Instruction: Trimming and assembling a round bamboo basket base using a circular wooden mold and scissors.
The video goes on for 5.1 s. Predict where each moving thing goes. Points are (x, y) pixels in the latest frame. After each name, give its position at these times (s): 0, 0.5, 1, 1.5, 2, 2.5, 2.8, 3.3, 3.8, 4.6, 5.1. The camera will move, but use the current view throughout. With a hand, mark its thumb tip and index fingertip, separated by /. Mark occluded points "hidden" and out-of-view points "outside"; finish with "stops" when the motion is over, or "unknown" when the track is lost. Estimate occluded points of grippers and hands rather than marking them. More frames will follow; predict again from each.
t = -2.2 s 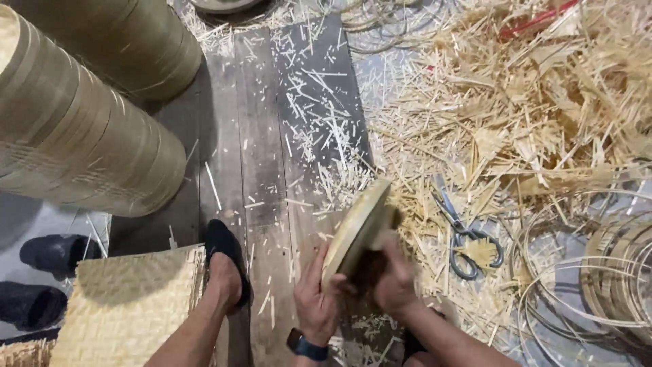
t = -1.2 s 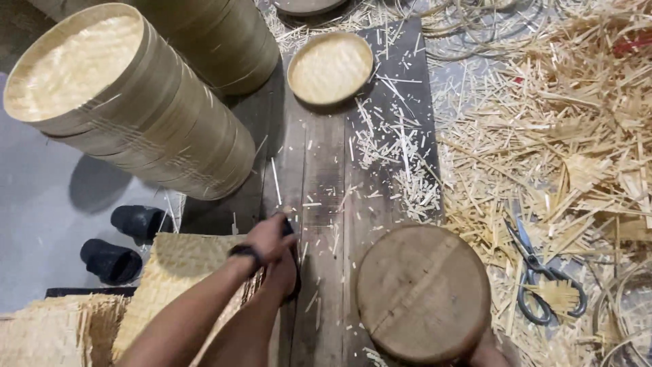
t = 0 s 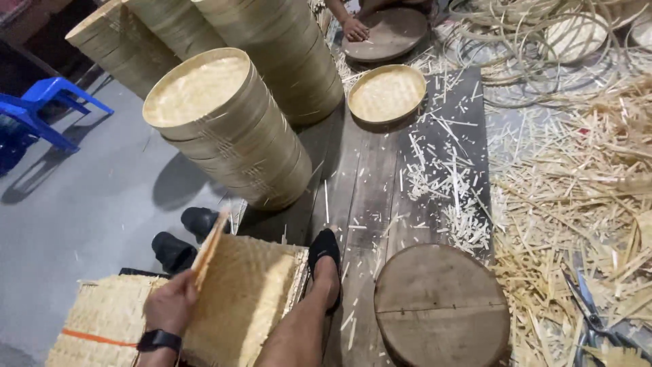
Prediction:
woven bamboo mat: (208, 255) (235, 289) (238, 278) (187, 255) (141, 277) (419, 246) (453, 303) (448, 296) (444, 285) (443, 282) (445, 293)
woven bamboo mat: hidden hidden hidden (198, 253) (248, 275) stops
left hand: (200, 282)/(199, 276) (275, 327)/(240, 297) (275, 321)/(244, 290) (171, 290)/(171, 281) (140, 313)/(140, 305) (364, 331)/(385, 312) (417, 352)/(417, 331) (377, 280)/(374, 281) (381, 281)/(373, 283) (381, 284)/(357, 266) (457, 336)/(423, 276)

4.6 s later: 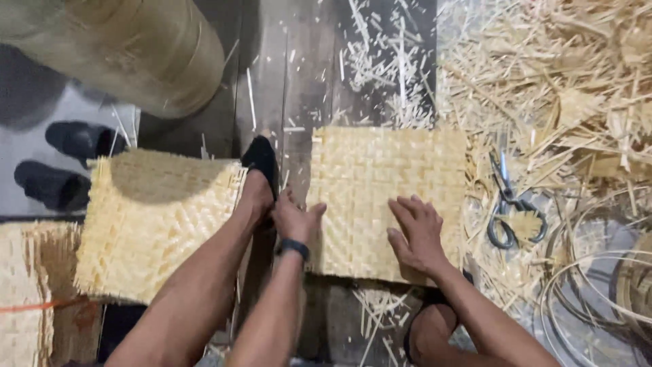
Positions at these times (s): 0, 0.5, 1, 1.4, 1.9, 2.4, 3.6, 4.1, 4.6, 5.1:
thin bamboo hoop: hidden outside outside outside (617, 256) (479, 264) (389, 218) stops
left hand: (324, 210)/(296, 194) (400, 252)/(367, 197) (393, 247)/(362, 192) (391, 245)/(361, 191) (408, 167)/(418, 169) (347, 164)/(348, 185) (318, 207)/(314, 198) stops
right hand: (392, 237)/(393, 206) (512, 224)/(518, 212) (547, 348)/(558, 349) outside outside (561, 229)/(544, 202) (450, 210)/(451, 191) (446, 207)/(454, 198) stops

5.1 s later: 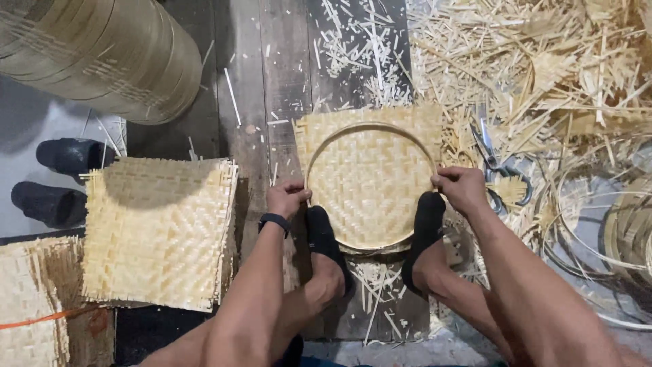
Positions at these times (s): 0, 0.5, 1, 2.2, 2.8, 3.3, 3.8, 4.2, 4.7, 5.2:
woven bamboo mat: (370, 183) (386, 170) (378, 190) (375, 184) (371, 191) (365, 201) (367, 194) (365, 158) (366, 181) (386, 203)
thin bamboo hoop: (371, 188) (385, 175) (378, 190) (375, 185) (373, 190) (367, 200) (367, 197) (364, 161) (365, 183) (385, 197)
left hand: (308, 191)/(305, 184) (368, 116)/(366, 113) (368, 121)/(364, 129) (374, 112)/(357, 131) (330, 115)/(319, 116) (305, 157)/(310, 180) (305, 158)/(308, 182) (277, 150)/(280, 164) (295, 160)/(305, 171) (290, 152)/(315, 165)
right hand: (434, 176)/(437, 171) (353, 245)/(351, 208) (383, 128)/(380, 124) (402, 116)/(407, 134) (336, 111)/(345, 123) (315, 141)/(350, 147) (409, 132)/(412, 150) (508, 94)/(510, 114) (459, 199)/(459, 192) (493, 165)/(466, 171)

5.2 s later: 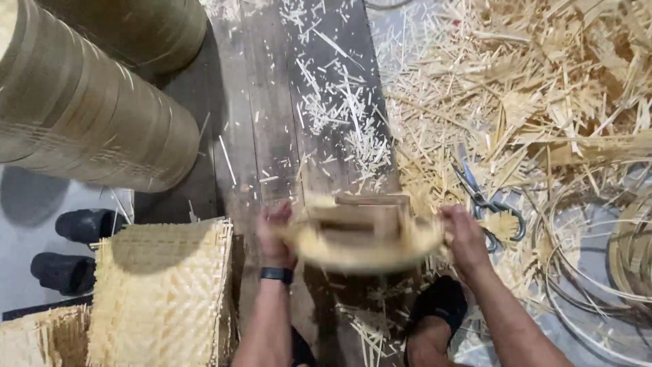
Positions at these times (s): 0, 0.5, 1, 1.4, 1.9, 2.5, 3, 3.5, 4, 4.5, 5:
round wooden mold: (359, 216) (358, 236) (344, 230) (345, 231) (346, 228) (347, 231) (349, 230) (350, 229) (356, 236) stops
woven bamboo mat: (359, 250) (358, 243) (344, 233) (345, 234) (346, 231) (347, 234) (349, 233) (350, 232) (356, 239) stops
thin bamboo hoop: (359, 243) (358, 238) (344, 230) (345, 231) (346, 228) (347, 231) (349, 230) (350, 229) (356, 236) stops
large metal scissors: (481, 204) (481, 204) (481, 204) (481, 204) (477, 214) (517, 137) (421, 227) (421, 207) (443, 213) (433, 213) (427, 205)
small woven bamboo offcut: (500, 225) (500, 225) (512, 234) (534, 152) hidden hidden hidden hidden hidden hidden hidden
left hand: (265, 207)/(293, 214) (360, 210)/(318, 206) (382, 224)/(356, 196) (381, 230)/(361, 200) (380, 230)/(359, 198) (381, 227)/(360, 196) (384, 228)/(364, 196) (388, 230)/(366, 196) (381, 258)/(385, 216) (397, 255)/(358, 220) (400, 241)/(357, 217)
right hand: (456, 204)/(434, 210) (461, 237)/(482, 225) (473, 231)/(483, 208) (506, 187)/(509, 181) (493, 250)/(492, 239) (517, 156)/(529, 160) (425, 243)/(442, 235) (430, 218)/(441, 208) (439, 217)/(448, 211) (436, 229)/(453, 218) (429, 224)/(445, 213)

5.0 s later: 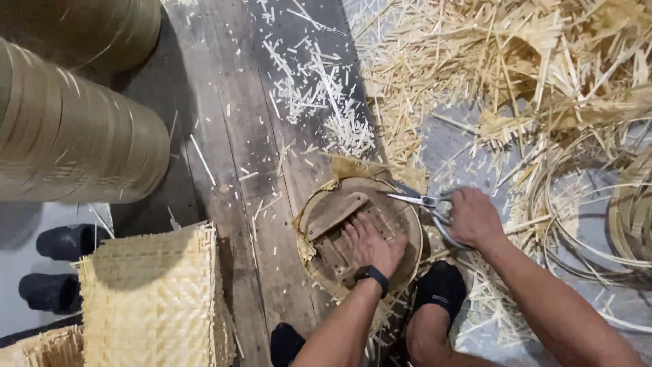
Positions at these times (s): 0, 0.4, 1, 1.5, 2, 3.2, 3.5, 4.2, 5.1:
round wooden mold: (360, 239) (356, 237) (355, 246) (351, 248) stops
woven bamboo mat: (360, 241) (356, 239) (355, 248) (351, 250) stops
thin bamboo hoop: (360, 239) (356, 237) (355, 246) (351, 248) stops
large metal scissors: (429, 202) (428, 197) (407, 197) (413, 201) (411, 207) (395, 196) (409, 209) (418, 207) (418, 204)
left hand: (403, 239)/(357, 217) (396, 257)/(362, 219) (387, 280)/(367, 232) (359, 274)/(367, 241) (386, 248)/(347, 214) (366, 287)/(370, 235) (384, 243)/(345, 226) (384, 270)/(361, 231) (347, 294)/(366, 254)
right hand: (433, 219)/(450, 207) (433, 216)/(455, 207) (422, 207)/(437, 200) (427, 208)/(429, 200) (424, 218)/(433, 201) (412, 205)/(411, 188) (422, 220)/(433, 207) (429, 210)/(440, 214) (429, 218)/(439, 212)

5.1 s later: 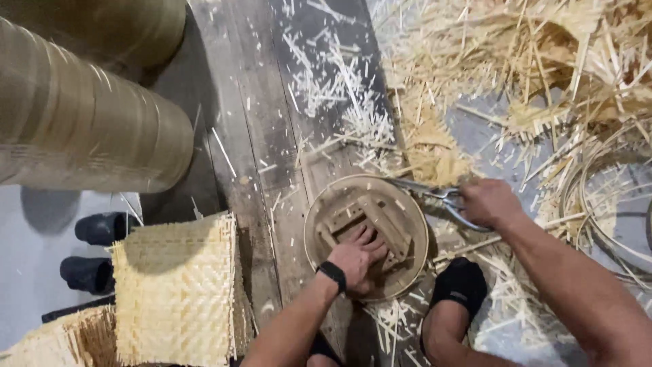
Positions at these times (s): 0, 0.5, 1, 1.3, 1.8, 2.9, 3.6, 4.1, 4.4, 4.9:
round wooden mold: (366, 238) (370, 243) (379, 251) (373, 247) (366, 243) (375, 219) (371, 212) (414, 219) (438, 242) (453, 259)
woven bamboo mat: (366, 240) (370, 245) (378, 253) (373, 249) (366, 245) (375, 221) (371, 214) (400, 197) (348, 190) (334, 215)
thin bamboo hoop: (366, 238) (370, 243) (379, 251) (373, 247) (366, 243) (375, 219) (371, 212) (401, 202) (348, 190) (334, 215)
large metal scissors: (440, 194) (433, 191) (499, 179) stops
left hand: (366, 284)/(385, 245) (378, 285)/(386, 253) (398, 188)/(392, 186) (399, 188)/(389, 187) (331, 197)/(325, 197) (352, 271)/(352, 272) (327, 242)/(326, 245) (389, 243)/(363, 209) (299, 206)/(309, 212) (323, 264)/(330, 265)
right hand: (452, 208)/(463, 202) (451, 201)/(454, 192) (435, 227)/(437, 222) (429, 226)/(427, 227) (424, 245)/(427, 245) (430, 240)/(434, 237) (395, 226)/(404, 205) (442, 208)/(404, 193) (507, 226)/(468, 208) (514, 273)/(489, 255)

